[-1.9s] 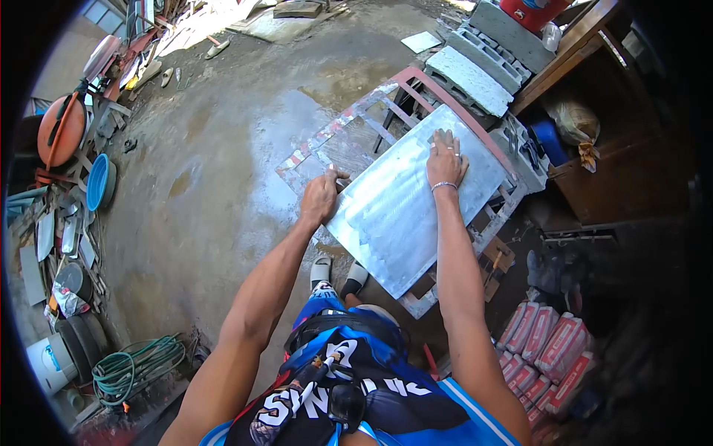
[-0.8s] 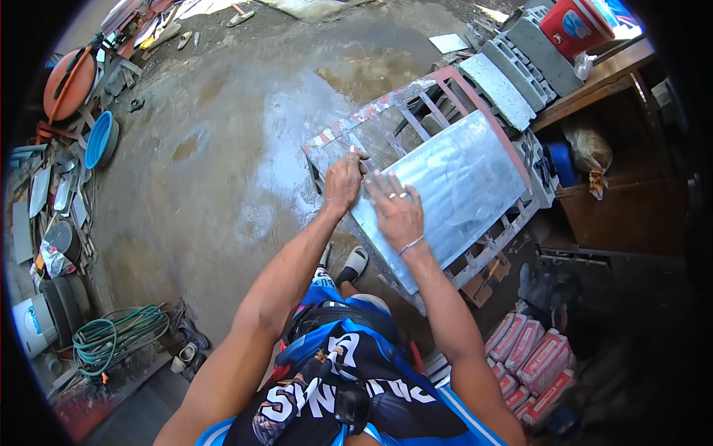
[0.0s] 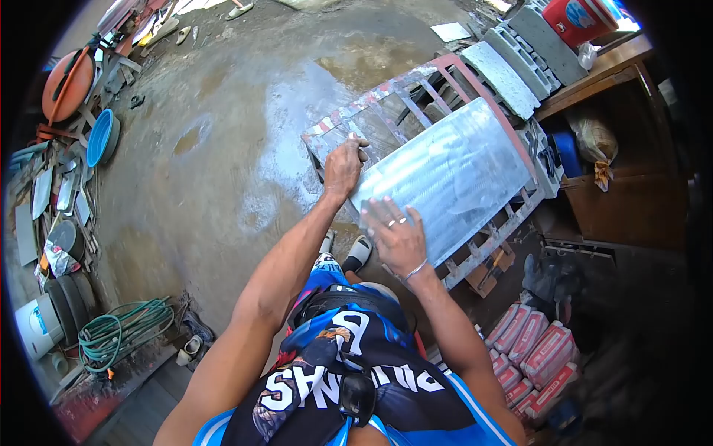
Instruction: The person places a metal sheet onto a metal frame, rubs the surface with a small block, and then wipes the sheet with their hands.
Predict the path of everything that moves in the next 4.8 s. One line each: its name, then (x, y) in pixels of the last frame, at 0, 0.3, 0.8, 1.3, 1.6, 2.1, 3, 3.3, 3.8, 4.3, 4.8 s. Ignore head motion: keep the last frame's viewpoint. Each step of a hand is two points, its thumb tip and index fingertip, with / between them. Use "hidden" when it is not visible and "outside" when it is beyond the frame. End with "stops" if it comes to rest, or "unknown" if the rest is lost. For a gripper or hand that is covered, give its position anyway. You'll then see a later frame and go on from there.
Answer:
rectangular silver metal sheet: (442, 183) (439, 187) (443, 188) (446, 185) (445, 184) (446, 184) (446, 184) (447, 188) (447, 186) (456, 174) (461, 172)
small gray sanding block: (374, 212) (401, 184) (396, 177) (409, 165) (496, 131) (497, 148) (400, 221) (437, 248) (436, 249) (463, 239) (472, 232)
left hand: (353, 134)/(365, 146) (356, 134)/(366, 148) (359, 136)/(367, 150) (361, 136)/(366, 151) (364, 137)/(368, 151) (363, 137)/(367, 152) (364, 138)/(369, 151) (390, 161)/(378, 156) (385, 172)/(378, 159) (398, 203)/(382, 166) (401, 223)/(406, 190)
right hand: (377, 230)/(366, 212) (396, 202)/(395, 180) (392, 195)/(395, 172) (401, 181)/(406, 158) (484, 139)/(490, 124) (492, 150)/(496, 142) (388, 236)/(393, 216) (424, 253)/(438, 239) (421, 248)/(438, 237) (449, 239)/(460, 226) (454, 233)/(473, 222)

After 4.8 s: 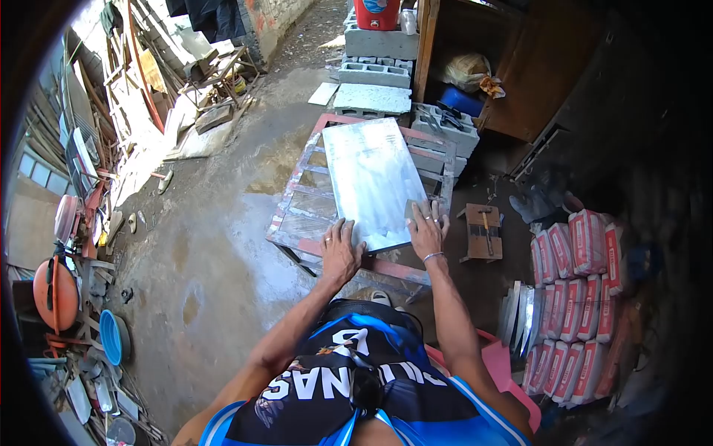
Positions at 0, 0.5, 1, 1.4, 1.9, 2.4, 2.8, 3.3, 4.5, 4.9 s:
small gray sanding block: (418, 212) (431, 233) (433, 212) stops
left hand: (362, 244)/(348, 221) (398, 245)/(398, 221) (355, 259)/(358, 233) (392, 265)/(388, 237) (399, 252)/(367, 218) (385, 243)/(356, 212) (384, 255)/(356, 222) (387, 262)/(368, 234) (362, 265)/(372, 244) (394, 252)/(404, 231)
right hand: (406, 223)/(413, 205) (415, 244)/(427, 223) (423, 209)/(431, 214) stops

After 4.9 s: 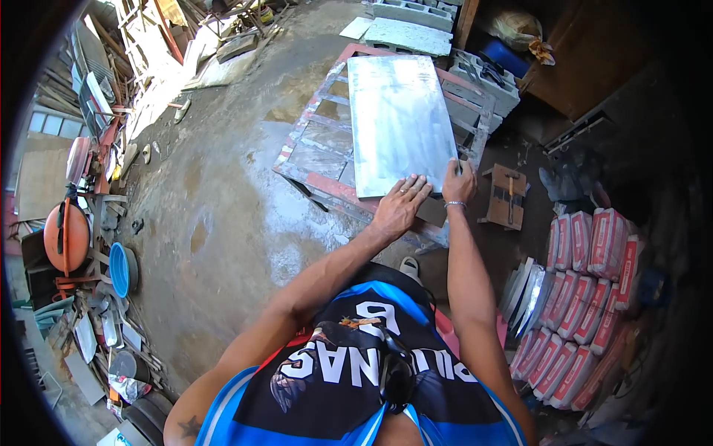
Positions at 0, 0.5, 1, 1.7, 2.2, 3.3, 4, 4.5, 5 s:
rectangular silver metal sheet: (400, 122) (402, 122) (401, 122) (402, 124) (402, 123) (406, 128) (368, 131) stops
small gray sanding block: (459, 167) (458, 167) (459, 168) (423, 202) (440, 223) (450, 236) (465, 211) (432, 183) (427, 186)
left hand: (410, 203)/(424, 181) (406, 205)/(426, 185) (406, 209)/(421, 190) (413, 219)/(416, 183) (364, 132)/(345, 132) (377, 126)/(380, 129) (358, 156)/(358, 150) (354, 168)/(355, 174) (390, 130)/(372, 108)
right hand: (453, 158)/(457, 161) (453, 159)/(456, 163) (452, 158)/(457, 161) (418, 194)/(407, 196) (451, 224)/(440, 220) (461, 237)/(451, 232) (472, 211)/(467, 206) (427, 195)/(426, 175) (402, 204)/(424, 179)

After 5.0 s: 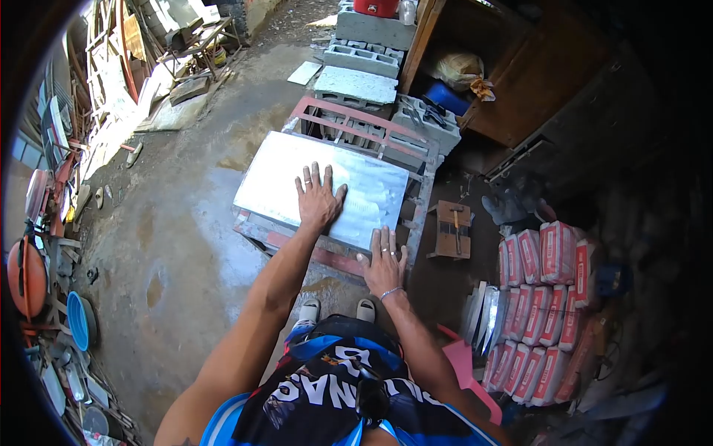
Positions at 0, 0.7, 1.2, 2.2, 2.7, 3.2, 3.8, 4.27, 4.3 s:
small gray sanding block: (382, 237) (396, 176) (399, 172) (392, 199) (369, 217) (368, 229) (400, 179) (397, 171) (397, 168)
right hand: (360, 256)/(378, 231) (373, 188)/(394, 169) (378, 186)/(399, 168) (366, 213)/(389, 192) (350, 238)/(364, 210) (354, 252)/(359, 224) (383, 194)/(395, 173) (379, 191)/(389, 169) (380, 182)/(391, 162)

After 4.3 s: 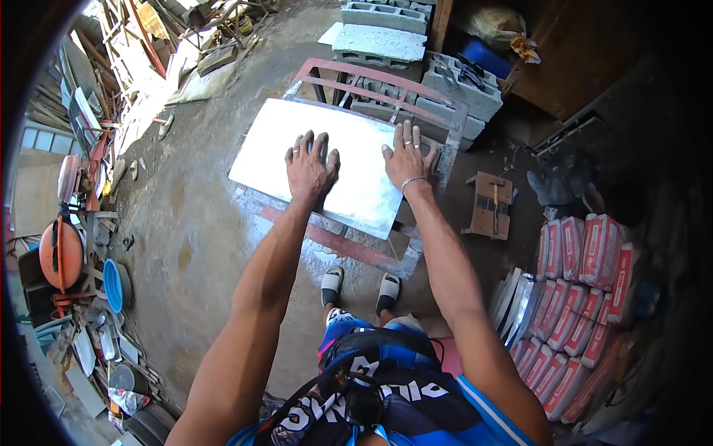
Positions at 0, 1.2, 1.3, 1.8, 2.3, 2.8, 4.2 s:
small gray sanding block: (407, 134) (365, 202) (372, 186) (375, 162) (381, 184) (394, 163) (404, 160)
right hand: (386, 151)/(400, 127) (355, 229)/(353, 200) (364, 210)/(361, 181) (366, 184)/(366, 155) (369, 210)/(371, 179) (380, 185)/(386, 157) (384, 183)/(397, 153)

